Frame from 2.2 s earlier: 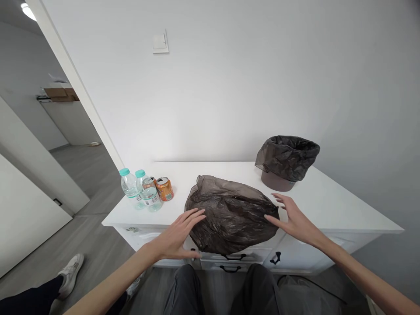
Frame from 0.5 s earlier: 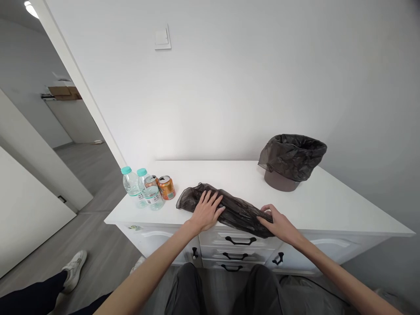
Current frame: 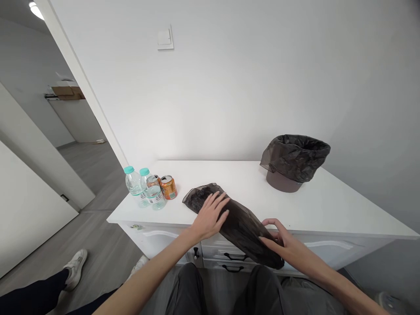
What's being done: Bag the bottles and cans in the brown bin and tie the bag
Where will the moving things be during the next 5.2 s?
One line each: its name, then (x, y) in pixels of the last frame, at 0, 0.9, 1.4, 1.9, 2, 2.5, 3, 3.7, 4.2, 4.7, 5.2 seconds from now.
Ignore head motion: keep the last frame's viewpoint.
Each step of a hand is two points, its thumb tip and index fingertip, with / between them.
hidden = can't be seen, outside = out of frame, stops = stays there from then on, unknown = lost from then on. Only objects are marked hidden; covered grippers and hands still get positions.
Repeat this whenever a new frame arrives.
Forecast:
spare black plastic bag: (235, 223) (217, 214) (216, 211) (216, 213) (216, 215) (215, 211) (216, 211) (212, 211) (215, 212) (237, 209) (277, 207)
left hand: (225, 211)/(229, 199) (199, 231)/(203, 216) (209, 233)/(212, 219) (203, 215)/(198, 224) (201, 214)/(197, 222) (217, 218)/(220, 204) (217, 220)/(217, 206) (215, 221)/(216, 206) (202, 222)/(209, 207) (198, 216)/(202, 202) (199, 217)/(201, 205)
right hand: (261, 235)/(261, 226) (220, 192)/(220, 194) (214, 205)/(222, 188) (231, 217)/(227, 215) (230, 212)/(228, 214) (223, 209)/(223, 211) (226, 204)/(227, 207) (221, 208)/(218, 197) (207, 218)/(207, 204) (233, 214)/(231, 201) (274, 214)/(270, 200)

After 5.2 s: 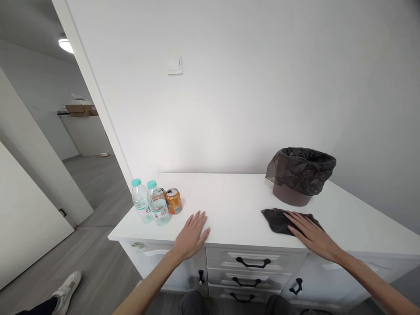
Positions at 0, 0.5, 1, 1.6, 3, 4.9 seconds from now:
spare black plastic bag: (291, 222) (313, 222) (318, 225) stops
brown bin: (297, 180) (297, 180) (297, 180) (274, 179) (242, 191) (242, 191)
translucent black bin liner: (301, 169) (301, 169) (301, 169) (275, 168) (242, 181) (242, 181)
clear bottle with teal cap: (158, 204) (158, 204) (158, 204) (158, 204) (158, 204) (230, 144)
left hand: (208, 233)/(209, 219) (209, 233)/(210, 219) (209, 232)/(209, 218) (208, 233)/(209, 218) (210, 230)/(213, 214) (234, 117)/(226, 114)
right hand: (289, 230)/(282, 215) (313, 232)/(307, 215) (312, 180)/(316, 163) (288, 172)/(288, 164) (273, 217)/(269, 210) (268, 221)/(266, 222)

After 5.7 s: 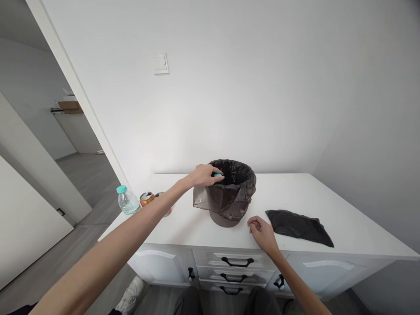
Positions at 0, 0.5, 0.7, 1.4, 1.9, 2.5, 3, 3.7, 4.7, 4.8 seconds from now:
clear bottle with teal cap: (129, 203) (129, 203) (129, 203) (184, 158) (236, 179) (232, 189) (232, 189) hidden hidden hidden
orange soda can: (165, 205) (165, 205) (165, 205) (165, 205) (165, 205) (162, 208) (187, 155) (224, 180) stops
orange soda can: (148, 201) (148, 201) (148, 201) (148, 201) (148, 201) (148, 201) (148, 201) hidden (228, 175) (227, 188)
left hand: (223, 178)/(223, 176) (151, 172)/(152, 165) (135, 183)/(130, 178) (186, 148)/(187, 136) (242, 179)/(246, 176) (166, 203)/(165, 193) (185, 161)/(173, 140) unknown

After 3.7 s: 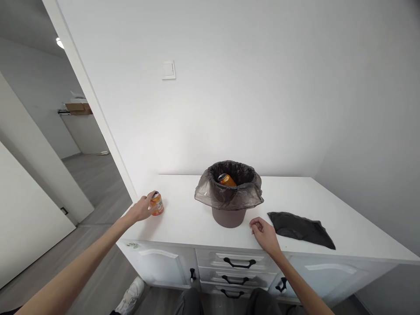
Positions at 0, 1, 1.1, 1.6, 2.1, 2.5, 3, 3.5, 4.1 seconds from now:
brown bin: (230, 196) (230, 196) (230, 196) (224, 204) (205, 219) stops
translucent black bin liner: (229, 186) (229, 186) (229, 186) (230, 192) (218, 202) (219, 185) (219, 197) (220, 199) (219, 182)
orange soda can: hidden (234, 173) (233, 185) (233, 185) (233, 185) (233, 185) hidden hidden hidden
right hand: (254, 225)/(251, 226) (254, 225)/(252, 226) (253, 225)/(251, 226) (266, 181)/(255, 190) (264, 162)/(251, 177) (259, 162)/(267, 158) (291, 196)/(293, 198) (252, 217)/(249, 205) (260, 160)/(250, 160)

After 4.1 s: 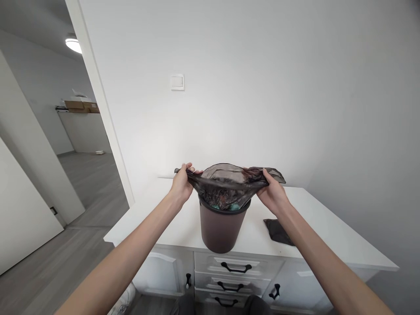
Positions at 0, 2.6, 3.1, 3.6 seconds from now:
translucent black bin liner: (225, 186) (227, 141) (188, 306) outside
left hand: (188, 164)/(191, 165) (162, 82)/(175, 96) (133, 140)/(145, 183) (128, 281)/(137, 225)
right hand: (261, 169)/(252, 169) (273, 79)/(269, 89) (167, 190)/(184, 189) (170, 222)/(203, 244)

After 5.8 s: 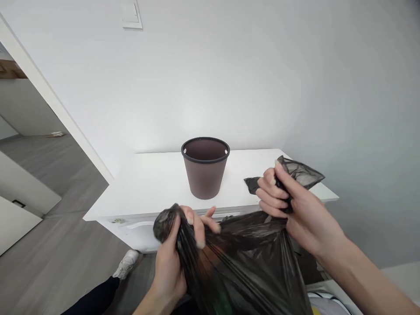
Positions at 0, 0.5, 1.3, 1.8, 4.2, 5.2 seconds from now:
translucent black bin liner: (243, 262) (225, 236) (222, 227) (222, 210) (208, 218) (225, 218)
left hand: (181, 211)/(193, 225) (225, 216)/(215, 181) (221, 160)/(219, 176) (227, 176)/(230, 159) (205, 185)/(211, 190) (207, 176)/(214, 193)
right hand: (276, 163)/(278, 185) (219, 195)/(224, 209) (240, 165)/(235, 176) unknown

